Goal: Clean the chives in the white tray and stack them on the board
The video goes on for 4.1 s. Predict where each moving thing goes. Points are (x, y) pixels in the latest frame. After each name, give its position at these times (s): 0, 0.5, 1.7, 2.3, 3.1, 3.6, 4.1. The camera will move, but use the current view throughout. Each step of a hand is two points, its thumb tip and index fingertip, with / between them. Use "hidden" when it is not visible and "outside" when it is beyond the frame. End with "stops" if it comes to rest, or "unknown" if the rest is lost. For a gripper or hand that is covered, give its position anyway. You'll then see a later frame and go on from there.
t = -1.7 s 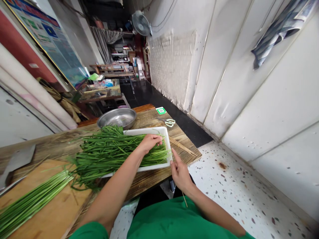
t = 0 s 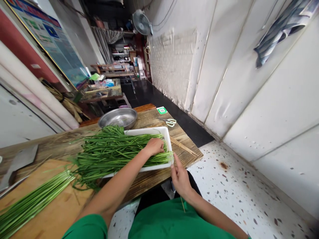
left hand: (164, 152)/(162, 150) (162, 147)/(163, 147) (162, 145)/(161, 145) (163, 142)/(164, 145) (163, 144)/(163, 146) (165, 152)/(167, 150) (157, 150)/(158, 151)

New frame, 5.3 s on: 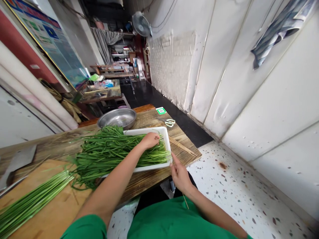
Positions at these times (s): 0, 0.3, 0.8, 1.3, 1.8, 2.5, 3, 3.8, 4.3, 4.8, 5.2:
left hand: (159, 141)/(161, 141) (161, 142)/(162, 144) (164, 142)/(164, 144) (163, 142)/(164, 146) (163, 142)/(163, 146) (163, 142)/(163, 146) (163, 142)/(162, 146) (163, 144)/(162, 149) (163, 148)/(164, 149) (158, 138)/(159, 139) (157, 135)/(156, 137)

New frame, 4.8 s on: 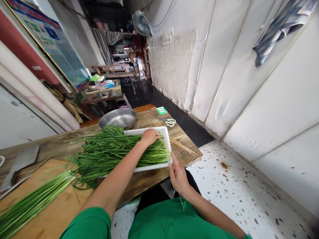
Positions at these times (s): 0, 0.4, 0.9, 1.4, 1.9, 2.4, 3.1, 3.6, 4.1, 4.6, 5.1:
left hand: (158, 138)/(159, 139) (157, 135)/(156, 137) (161, 144)/(162, 146) (162, 142)/(163, 144) (162, 142)/(162, 145) (162, 143)/(162, 146) (162, 150)/(165, 150) (160, 137)/(159, 137) (162, 135)/(162, 138) (159, 143)/(156, 145) (162, 142)/(163, 142)

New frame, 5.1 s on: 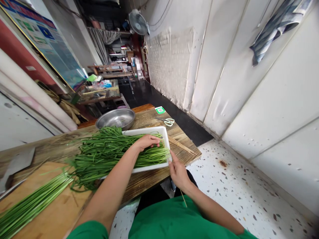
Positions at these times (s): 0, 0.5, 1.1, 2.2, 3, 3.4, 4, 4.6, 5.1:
left hand: (161, 142)/(162, 142) (162, 141)/(162, 143) (162, 141)/(162, 144) (161, 142)/(161, 144) (162, 150)/(163, 151) (157, 136)/(157, 139) (160, 139)/(158, 138) (160, 140)/(159, 139) (161, 142)/(162, 143)

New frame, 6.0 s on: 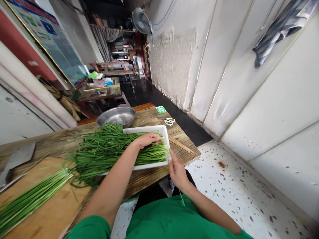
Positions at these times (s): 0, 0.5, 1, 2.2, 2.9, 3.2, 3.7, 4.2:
left hand: (162, 139)/(163, 142) (162, 139)/(163, 142) (161, 141)/(162, 145) (154, 131)/(154, 132) (163, 140)/(164, 141) (162, 139)/(163, 141) stops

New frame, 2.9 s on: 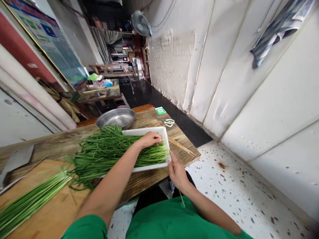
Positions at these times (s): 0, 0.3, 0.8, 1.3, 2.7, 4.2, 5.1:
left hand: (163, 141)/(163, 143) (162, 141)/(163, 143) (161, 142)/(162, 144) (161, 143)/(161, 145) (155, 139)/(155, 140) (160, 140)/(161, 143) (160, 141)/(161, 145)

